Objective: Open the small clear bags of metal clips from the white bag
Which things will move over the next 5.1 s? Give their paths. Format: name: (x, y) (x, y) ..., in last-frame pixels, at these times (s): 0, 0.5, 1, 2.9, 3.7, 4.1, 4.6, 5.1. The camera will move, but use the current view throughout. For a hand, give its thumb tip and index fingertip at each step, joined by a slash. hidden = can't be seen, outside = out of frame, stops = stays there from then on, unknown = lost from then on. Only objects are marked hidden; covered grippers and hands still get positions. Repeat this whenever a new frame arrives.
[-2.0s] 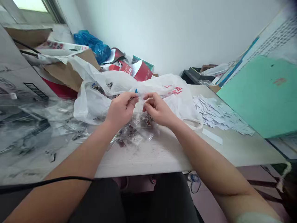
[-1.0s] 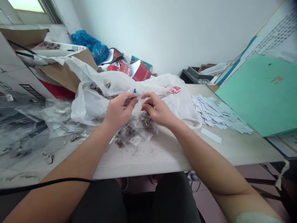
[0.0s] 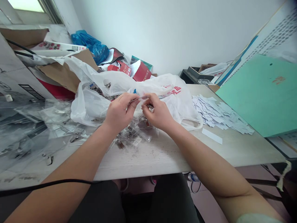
small clear plastic pouch with metal clip: (141, 100) (140, 100) (141, 105) (134, 108) stops
small clear plastic pouch: hidden hidden hidden hidden hidden (172, 88) (160, 97) (152, 104)
left hand: (137, 101)/(139, 101) (136, 100)/(137, 100) (144, 109)/(145, 105) (116, 100)/(117, 99) (118, 105)/(118, 102) (120, 106)/(123, 104) (117, 91)/(114, 90) (115, 91)/(112, 89)
right hand: (143, 107)/(141, 100) (143, 107)/(140, 97) (143, 108)/(141, 95) (159, 99)/(160, 96) (161, 97)/(159, 99) (178, 85)/(172, 82) (169, 87)/(167, 90) (155, 99)/(152, 100)

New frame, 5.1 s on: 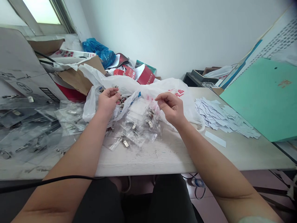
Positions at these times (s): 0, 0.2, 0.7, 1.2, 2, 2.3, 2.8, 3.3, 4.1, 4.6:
small clear plastic pouch: (155, 105) (155, 104) (147, 106) (149, 106) (148, 107) (148, 108) (148, 113) (146, 116) (146, 106) (145, 105)
metal clip: (116, 91) (116, 91) (144, 99) (145, 101) (144, 99) (150, 100) (152, 106) (150, 107) (153, 99) (148, 106)
left hand: (122, 93)/(119, 91) (119, 88)/(118, 89) (144, 96)/(142, 95) (151, 105)/(148, 98) (150, 104)/(146, 100) (151, 104)/(146, 101) (152, 106)/(152, 107) (153, 109)/(150, 117) (148, 105)/(144, 94) (146, 103)/(146, 101)
right hand: (159, 101)/(156, 102) (158, 99)/(156, 100) (149, 102)/(150, 101) (151, 99)/(151, 101) (159, 92)/(157, 96) (154, 95)/(156, 98) (154, 107)/(155, 100) (148, 102)/(150, 99) (150, 98)/(152, 106) (148, 104)/(150, 111)

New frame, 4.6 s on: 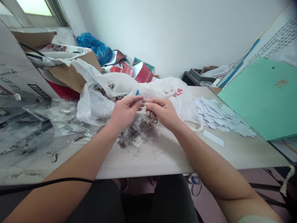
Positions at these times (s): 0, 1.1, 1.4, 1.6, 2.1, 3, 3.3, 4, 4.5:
small clear plastic pouch: (143, 104) (144, 105) (142, 105) (142, 105) (142, 104) (143, 108) (138, 110) stops
metal clip: (147, 105) (150, 110) (147, 111) (147, 111) (148, 110) (149, 116) stops
small clear plastic pouch: hidden hidden hidden hidden hidden hidden hidden (182, 90) (189, 88)
left hand: (144, 102)/(144, 100) (135, 107)/(147, 103) (134, 106)/(145, 101) (135, 105)/(145, 101) (136, 104)/(146, 98) (135, 110)/(147, 106) (133, 109)/(143, 100) (120, 106)/(120, 105) (120, 110)/(122, 107)
right hand: (146, 103)/(149, 110) (144, 99)/(145, 107) (142, 103)/(141, 108) (143, 102)/(142, 109) (143, 100)/(146, 105) (168, 100)/(164, 103) (161, 100)/(162, 96) (188, 84)/(186, 81) (197, 79)/(194, 80)

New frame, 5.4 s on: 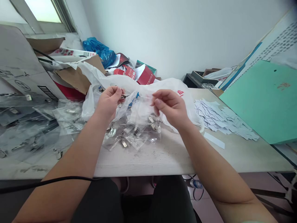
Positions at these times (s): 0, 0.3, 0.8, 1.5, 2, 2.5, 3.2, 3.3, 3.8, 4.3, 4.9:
small clear plastic pouch: (145, 107) (142, 111) (145, 107) (146, 102) (138, 101) (141, 100) (143, 99) (144, 98) (142, 100) (143, 95) (144, 95)
metal clip: (123, 96) (138, 104) (145, 101) (161, 98) (149, 114) (143, 113) (145, 112) (147, 113) (143, 113) (145, 107) (147, 107)
left hand: (122, 88)/(121, 93) (138, 92)/(133, 99) (147, 103)/(145, 101) (142, 98)/(141, 94) (132, 90)/(131, 93) (134, 97)/(134, 95) (133, 98)/(137, 92) (134, 98)/(138, 92) (135, 97)/(137, 91) (146, 104)/(133, 89) (147, 105)/(136, 86)
right hand: (155, 101)/(154, 97) (143, 108)/(143, 106) (147, 103)/(149, 102) (163, 90)/(162, 95) (142, 109)/(145, 111) (139, 112)/(140, 114) (142, 100)/(149, 106) (139, 106)/(149, 106) (139, 112)/(147, 105) (142, 108)/(149, 99) (143, 107)/(152, 96)

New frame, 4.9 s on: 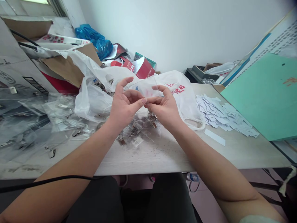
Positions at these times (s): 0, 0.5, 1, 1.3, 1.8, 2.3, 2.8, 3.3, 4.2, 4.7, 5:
small clear plastic pouch: (144, 89) (144, 89) (144, 90) (142, 98) (137, 107) (137, 107) (137, 107) hidden hidden hidden hidden
metal clip: (147, 103) (145, 103) (145, 103) (147, 108) (148, 112) (148, 112) (148, 112) hidden hidden hidden hidden
small clear plastic pouch: hidden hidden hidden hidden hidden hidden (183, 89) (147, 103) (147, 104) (147, 102) (147, 101)
metal clip: hidden hidden hidden hidden hidden hidden (111, 82) (144, 91) (148, 96) (145, 97) (144, 96)
left hand: (147, 100)/(135, 79) (145, 98)/(131, 79) (143, 99)/(131, 82) (142, 103)/(135, 88) (122, 104)/(123, 100) (120, 103)/(120, 102) (114, 86)/(113, 89) (144, 93)/(141, 97) (149, 103)/(150, 98) (149, 100)/(146, 96) (148, 100)/(144, 95)
right hand: (142, 103)/(152, 90) (142, 102)/(149, 89) (148, 105)/(148, 92) (173, 94)/(168, 94) (165, 97)/(163, 96) (169, 95)/(166, 96) (194, 77)/(191, 82) (151, 95)/(153, 97) (151, 96)/(149, 97) (150, 93)/(152, 98) (151, 92)/(153, 96)

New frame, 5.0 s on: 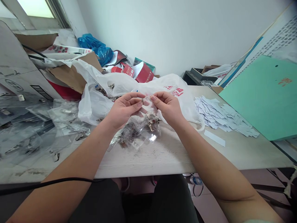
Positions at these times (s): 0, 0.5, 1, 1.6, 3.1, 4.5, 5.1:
small clear plastic pouch: (147, 104) (147, 105) (146, 104) (147, 106) (144, 109) stops
metal clip: (143, 100) (140, 100) (150, 97) (147, 100) (146, 102) (145, 102) (144, 105)
left hand: (147, 104)/(144, 99) (147, 104)/(141, 99) (142, 101)/(141, 97) (147, 104)/(145, 102) (147, 102)/(145, 103) (144, 103)/(142, 105) (139, 97)/(136, 101)
right hand: (150, 96)/(152, 100) (150, 97)/(151, 100) (152, 96)/(153, 98) (150, 101)/(149, 102) (149, 103)/(144, 103) (147, 104)/(142, 105) (151, 105)/(145, 106)

